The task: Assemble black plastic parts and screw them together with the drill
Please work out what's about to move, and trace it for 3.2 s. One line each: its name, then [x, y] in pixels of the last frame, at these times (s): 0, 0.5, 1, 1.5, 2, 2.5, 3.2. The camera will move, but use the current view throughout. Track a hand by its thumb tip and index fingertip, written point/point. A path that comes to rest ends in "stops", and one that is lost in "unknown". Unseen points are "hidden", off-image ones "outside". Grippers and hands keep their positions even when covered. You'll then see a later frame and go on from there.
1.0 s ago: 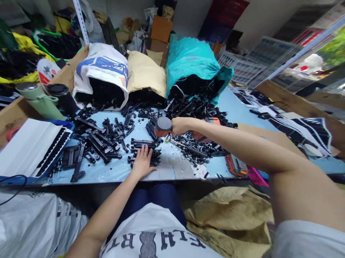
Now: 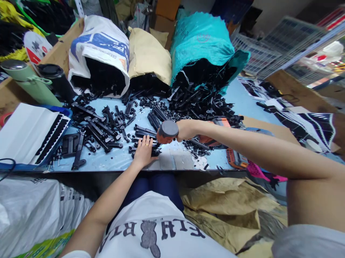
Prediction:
orange and grey cordless drill: [172, 132] [172, 144] [223, 150] [228, 137] [226, 141] stops
row of black plastic assemblies: [144, 142] [144, 142] [144, 142] [144, 142] [144, 142] [144, 142] [151, 155]
small bunch of black plastic assemblies: [157, 118] [157, 118] [157, 118] [157, 118] [155, 119] [154, 117] [153, 139]
left hand: [159, 157]/[153, 139] [157, 158]/[152, 140] [158, 157]/[153, 139] [154, 155]/[151, 144] [138, 152]/[138, 149] [153, 160]/[150, 162] [152, 157]/[148, 151]
right hand: [179, 141]/[179, 139] [180, 151]/[178, 148] [210, 151]/[209, 143] [219, 135]/[224, 136] [157, 122]/[168, 109] [153, 124]/[159, 108] [156, 156]/[149, 140]

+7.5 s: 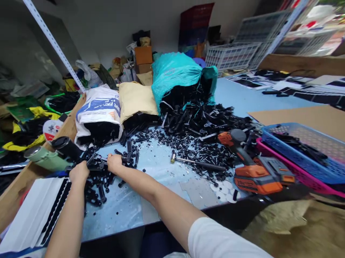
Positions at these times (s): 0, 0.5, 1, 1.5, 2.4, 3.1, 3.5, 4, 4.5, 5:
handful of black plastic strips: [116, 159] [182, 133] hidden hidden hidden hidden hidden hidden hidden hidden
handful of black plastic pieces: [89, 165] [152, 151] hidden hidden hidden hidden hidden hidden hidden hidden
black plastic handle tool: hidden hidden hidden hidden [157, 177] [168, 190] [176, 182] [169, 190] [164, 187] [157, 183]
black slotted plastic link: hidden hidden hidden hidden hidden [156, 199] [156, 196] [158, 189] [159, 189] [154, 184]
left hand: [87, 167]/[87, 167] [160, 144]/[159, 146] [170, 160]/[170, 159] [123, 163]/[123, 162] [99, 146]/[100, 149] [157, 199]/[155, 196] [158, 198]/[155, 191] [159, 195]/[159, 183] [160, 195]/[160, 183] [151, 189]/[152, 178]
right hand: [109, 166]/[110, 156] [184, 138]/[187, 129] [172, 148]/[169, 141] [148, 125]/[153, 120] [172, 181]/[172, 178] [168, 196]/[166, 183] [173, 185]/[171, 175] [165, 191]/[158, 180] [166, 195]/[160, 179] [161, 194]/[158, 176]

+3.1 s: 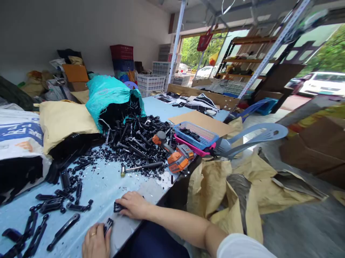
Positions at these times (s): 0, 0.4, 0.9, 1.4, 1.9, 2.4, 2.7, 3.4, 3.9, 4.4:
black plastic handle tool: [119, 207] [123, 194] [116, 207] [108, 206] [97, 206] [98, 202] [105, 200] [151, 179] [142, 219] [163, 195]
black slotted plastic link: [108, 226] [106, 224] [103, 214] [102, 212] [93, 209] [92, 205] [95, 216] outside [124, 238] [149, 198]
left hand: [108, 226]/[106, 224] [109, 224]/[105, 218] [105, 219]/[105, 206] [105, 218]/[103, 204] [90, 218]/[91, 203] [87, 210]/[92, 199] [91, 223]/[103, 223] outside [125, 246]/[124, 252] [141, 215]/[138, 202]
right hand: [119, 214]/[116, 200] [121, 199]/[118, 189] [112, 210]/[104, 202] [111, 213]/[102, 200] [103, 215]/[96, 197] [103, 210]/[97, 194] [108, 209]/[99, 193] [142, 188]/[144, 181] [134, 225]/[128, 214] [157, 197]/[158, 187]

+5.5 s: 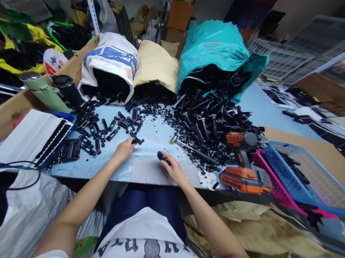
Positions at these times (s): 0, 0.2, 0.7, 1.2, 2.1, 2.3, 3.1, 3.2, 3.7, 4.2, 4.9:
black plastic handle tool: [163, 158] [162, 161] [162, 154] [161, 156] [166, 153] [179, 180] [246, 181] [318, 182] [235, 150] [150, 135] [157, 154]
black slotted plastic link: [128, 143] [153, 149] [156, 152] [158, 150] [157, 153] [163, 177] [210, 174] hidden hidden hidden hidden
black slotted plastic link: [136, 138] [136, 138] [136, 138] [136, 138] [136, 138] [136, 138] [136, 138] [136, 138] [137, 139] [127, 148] [150, 151]
left hand: [136, 144]/[136, 140] [151, 152]/[154, 145] [156, 157]/[159, 148] [155, 153]/[159, 144] [159, 157]/[159, 147] [161, 179]/[168, 170] [189, 196]/[197, 175] [179, 186]/[184, 166] [133, 137]/[137, 135] [127, 151]/[129, 149] [151, 154]/[153, 147]
right hand: [161, 160]/[160, 152] [161, 150]/[158, 144] [161, 160]/[158, 146] [158, 159]/[163, 143] [164, 159]/[167, 143] [178, 188]/[170, 169] [231, 178]/[237, 175] [290, 175]/[305, 177] [225, 153]/[232, 145] [141, 128]/[142, 130] [154, 157]/[152, 145]

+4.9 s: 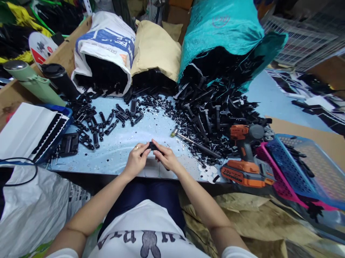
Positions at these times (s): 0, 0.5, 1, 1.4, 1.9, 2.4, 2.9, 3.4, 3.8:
black plastic handle tool: [156, 150] [156, 152] [165, 152] [165, 149] [161, 150] [166, 150] [173, 163] [193, 166] [195, 179]
black slotted plastic link: [149, 147] [153, 148] [154, 149] [158, 148] [158, 148] [155, 150] [155, 163] [154, 172] [172, 188]
left hand: [149, 151]/[152, 143] [151, 148]/[155, 141] [153, 150]/[153, 155] [158, 153]/[162, 140] [155, 151]/[160, 140] [155, 152]/[154, 158] [151, 162]/[147, 169] [146, 177]/[144, 179] [172, 193]/[168, 193]
right hand: [153, 153]/[151, 140] [155, 156]/[158, 141] [164, 153]/[163, 137] [161, 157]/[164, 140] [159, 157]/[164, 141] [167, 147]/[166, 134] [166, 173]/[164, 153] [186, 177]/[189, 164] [188, 179]/[184, 167]

